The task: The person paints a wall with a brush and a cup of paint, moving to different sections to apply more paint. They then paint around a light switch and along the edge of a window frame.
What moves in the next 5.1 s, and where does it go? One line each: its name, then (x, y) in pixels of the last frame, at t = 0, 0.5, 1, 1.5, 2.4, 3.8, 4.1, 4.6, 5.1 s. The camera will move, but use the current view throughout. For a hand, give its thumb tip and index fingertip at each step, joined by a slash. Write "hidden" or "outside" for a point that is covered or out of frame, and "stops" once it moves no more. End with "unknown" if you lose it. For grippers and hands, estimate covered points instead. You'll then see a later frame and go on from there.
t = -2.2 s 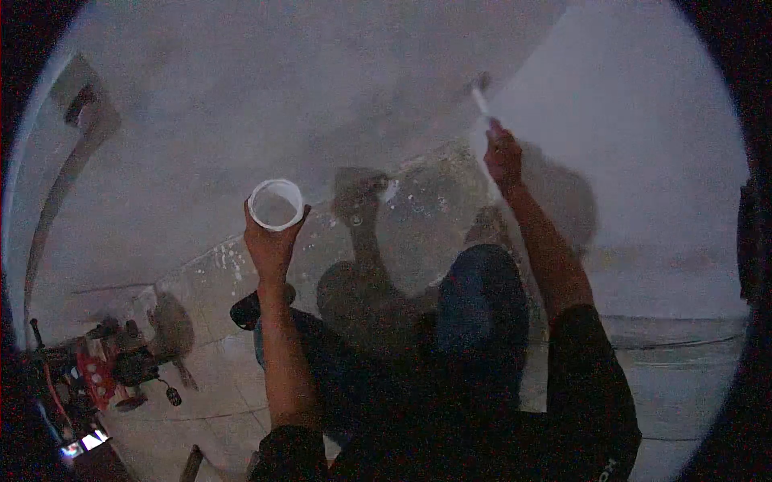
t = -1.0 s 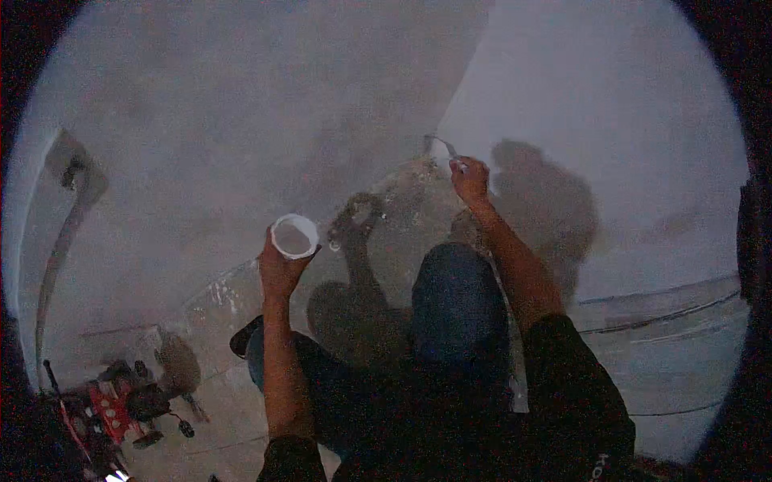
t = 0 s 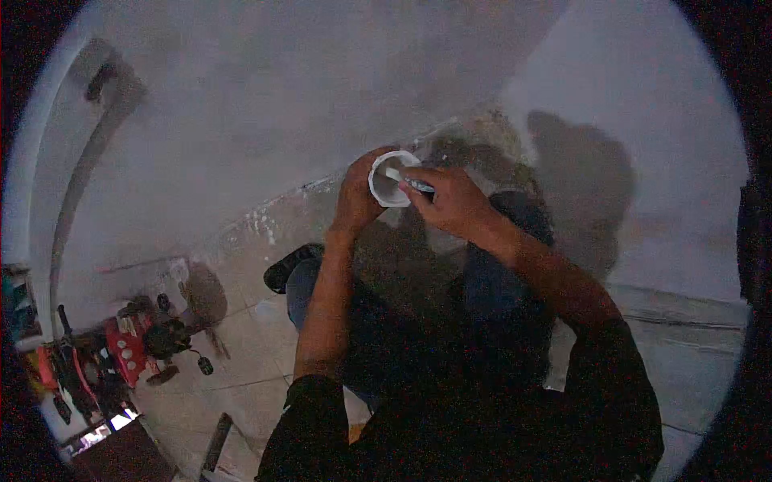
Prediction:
white plastic paint cup: (394, 180) (387, 172) (383, 173) (384, 176) (388, 181) (379, 170) (381, 172) (388, 173) (396, 172)
white paintbrush: (407, 181) (414, 164) (425, 165) (541, 84) (520, 94) hidden (599, 64) (628, 79) hidden
left hand: (406, 193)/(396, 153) (398, 185)/(380, 149) (395, 190)/(382, 154) (396, 192)/(377, 152) (396, 198)/(379, 157) (393, 193)/(378, 151) (394, 193)/(378, 150) (391, 192)/(378, 164) (403, 189)/(383, 151)
right hand: (404, 187)/(402, 169) (420, 159)/(419, 160) (431, 164)/(431, 155) (544, 73)/(546, 71) (524, 91)/(525, 88) unknown

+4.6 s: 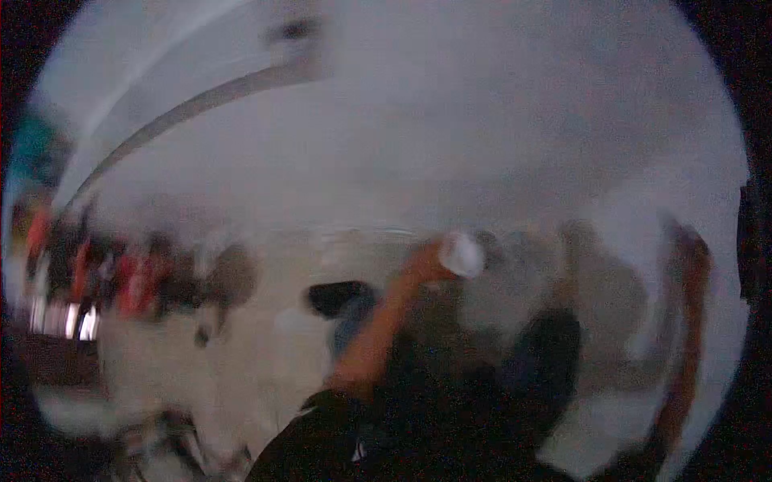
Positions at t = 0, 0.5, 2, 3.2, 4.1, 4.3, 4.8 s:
left hand: (459, 271)/(456, 243) (475, 274)/(469, 236) unknown
right hand: (669, 236)/(676, 219) (617, 282)/(627, 262) unknown

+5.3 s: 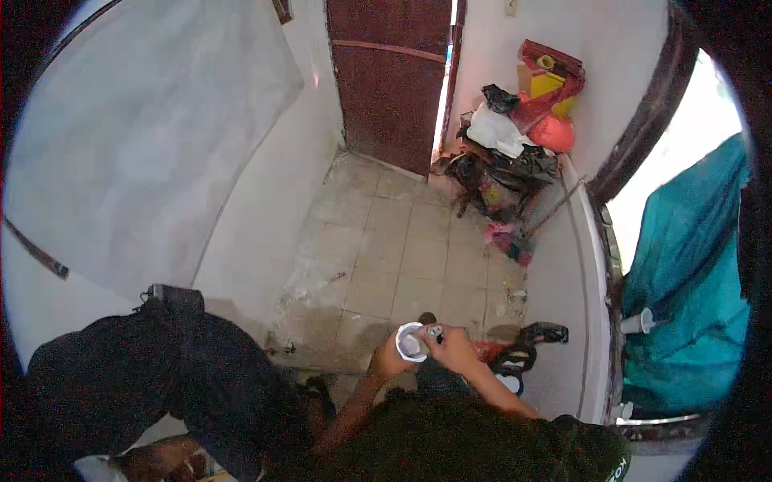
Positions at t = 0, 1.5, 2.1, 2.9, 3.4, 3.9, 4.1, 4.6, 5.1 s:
white plastic paint cup: (413, 342) (402, 106) (430, 86) (438, 90) stops
white paintbrush: (425, 337) (424, 94) (454, 72) (472, 25) (477, 1) (467, 18) (464, 25) (457, 40) outside
left hand: (423, 354)/(413, 327) (406, 109)/(402, 101) (435, 91)/(429, 82) (443, 92)/(434, 89) (445, 94)/(439, 90) (445, 92)/(441, 86) (445, 92)/(441, 85) (441, 96)/(438, 90) (442, 97)/(441, 93)
right hand: (423, 333)/(427, 328) (430, 89)/(433, 92) (461, 69)/(461, 73) (474, 25)/(474, 24) (482, 8)/(481, 4) (468, 20)/(467, 16) outside (461, 41)/(459, 37) outside

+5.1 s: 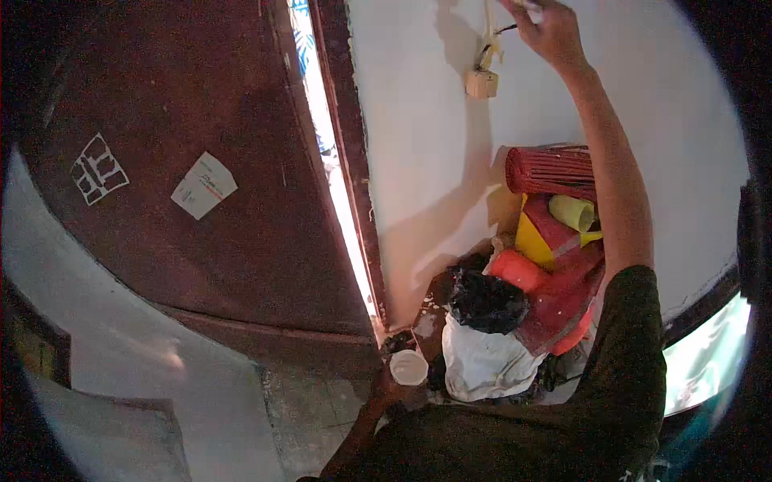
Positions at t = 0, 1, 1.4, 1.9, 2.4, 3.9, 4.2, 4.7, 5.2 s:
white plastic paint cup: (409, 368) (423, 364) (420, 369) (418, 370) (419, 367) (426, 364) (423, 365) (392, 396) (372, 436)
white paintbrush: (523, 5) (531, 24) (497, 109) (493, 132) (538, 126) (468, 141) (468, 140) (421, 231) (344, 368)
left hand: (417, 382)/(406, 357) (434, 378)/(417, 351) (431, 380)/(418, 354) (427, 382)/(413, 354) (427, 378)/(412, 352) (437, 376)/(424, 351) (422, 370)/(402, 347) (386, 397)/(356, 383) (366, 429)/(333, 422)
right hand: (503, 10)/outside (512, 32)/(505, 15) (503, 120)/(506, 109) (505, 136)/(507, 129) (550, 134)/(554, 125) (483, 109)/(485, 110) (482, 121)/(476, 121) (434, 216)/(436, 185) (351, 330)/(343, 309)

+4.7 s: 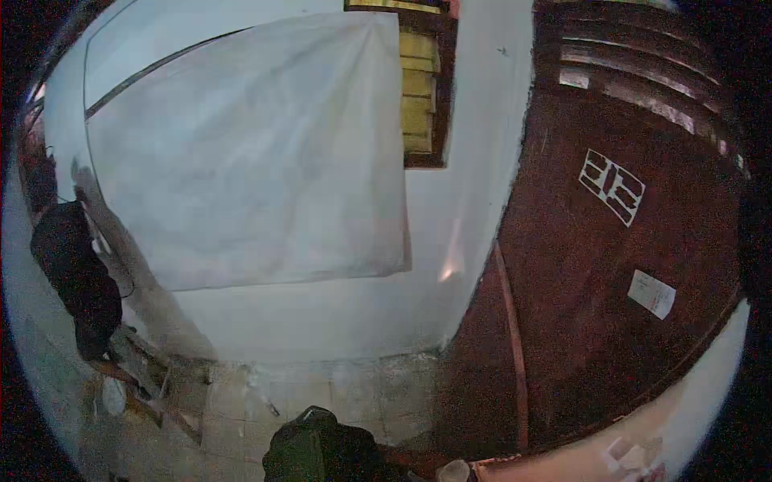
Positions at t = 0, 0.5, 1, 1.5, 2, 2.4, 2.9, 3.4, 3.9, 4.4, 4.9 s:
white plastic paint cup: (454, 472) (413, 455) (356, 379) (325, 349) (336, 355) (331, 360) (331, 350) (329, 346) (311, 339) (289, 340) (276, 358)
white paintbrush: (614, 463) (508, 433) (391, 373) (338, 347) (336, 344) (330, 343) (353, 347) (341, 332) (321, 330) (300, 332) (337, 297)
left hand: (456, 468)/(469, 443) (423, 451)/(430, 423) (360, 390)/(364, 361) (325, 359)/(327, 334) (334, 369)/(340, 343) (328, 373)/(337, 349) (329, 362)/(339, 341) (324, 358)/(333, 330) (311, 350)/(314, 325) (292, 351)/(294, 328) (281, 368)/(278, 349)
right hand: (636, 462)/(654, 454) (546, 432)/(556, 423) (416, 365)/(423, 359) (335, 342)/(343, 342) (330, 343)/(335, 344) (327, 346)/(331, 341) (349, 350)/(359, 351) (350, 332)/(357, 331) (332, 328)/(336, 328) (313, 324)/(318, 328) (340, 297)/(345, 294)

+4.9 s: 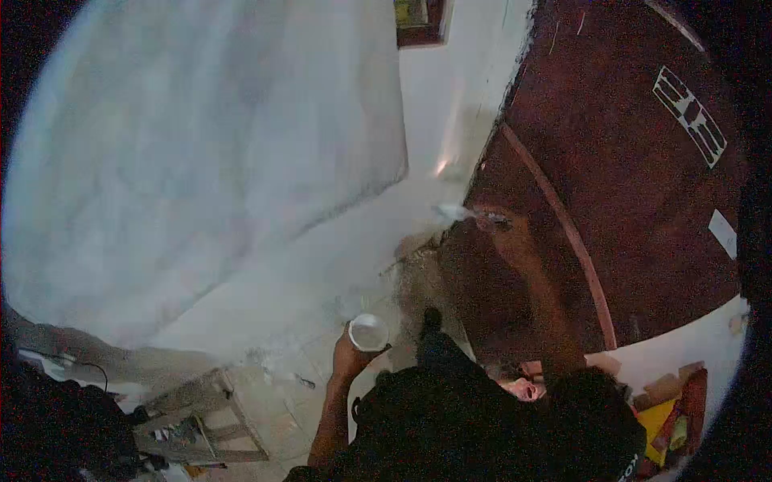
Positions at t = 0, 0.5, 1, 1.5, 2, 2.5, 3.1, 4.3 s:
white plastic paint cup: (368, 333) (346, 294) (441, 224) (428, 249) (418, 263) (422, 255) (425, 259) (413, 269)
white paintbrush: (468, 214) (437, 32) (485, 55) (474, 100) (503, 31) (460, 106) (476, 70) (429, 155)
left hand: (388, 343)/(360, 319) (385, 283)/(353, 265) (457, 232)/(425, 215) (450, 258)/(415, 238) (439, 269)/(404, 252) (443, 265)/(411, 242) (445, 264)/(414, 246) (433, 276)/(402, 259)
right hand: (480, 213)/(477, 207) (465, 28)/(463, 22) (493, 74)/(494, 64) (485, 106)/(481, 102) (514, 43)/(514, 38) (468, 108)/(463, 101) (485, 85)/(483, 78) (436, 158)/(432, 147)

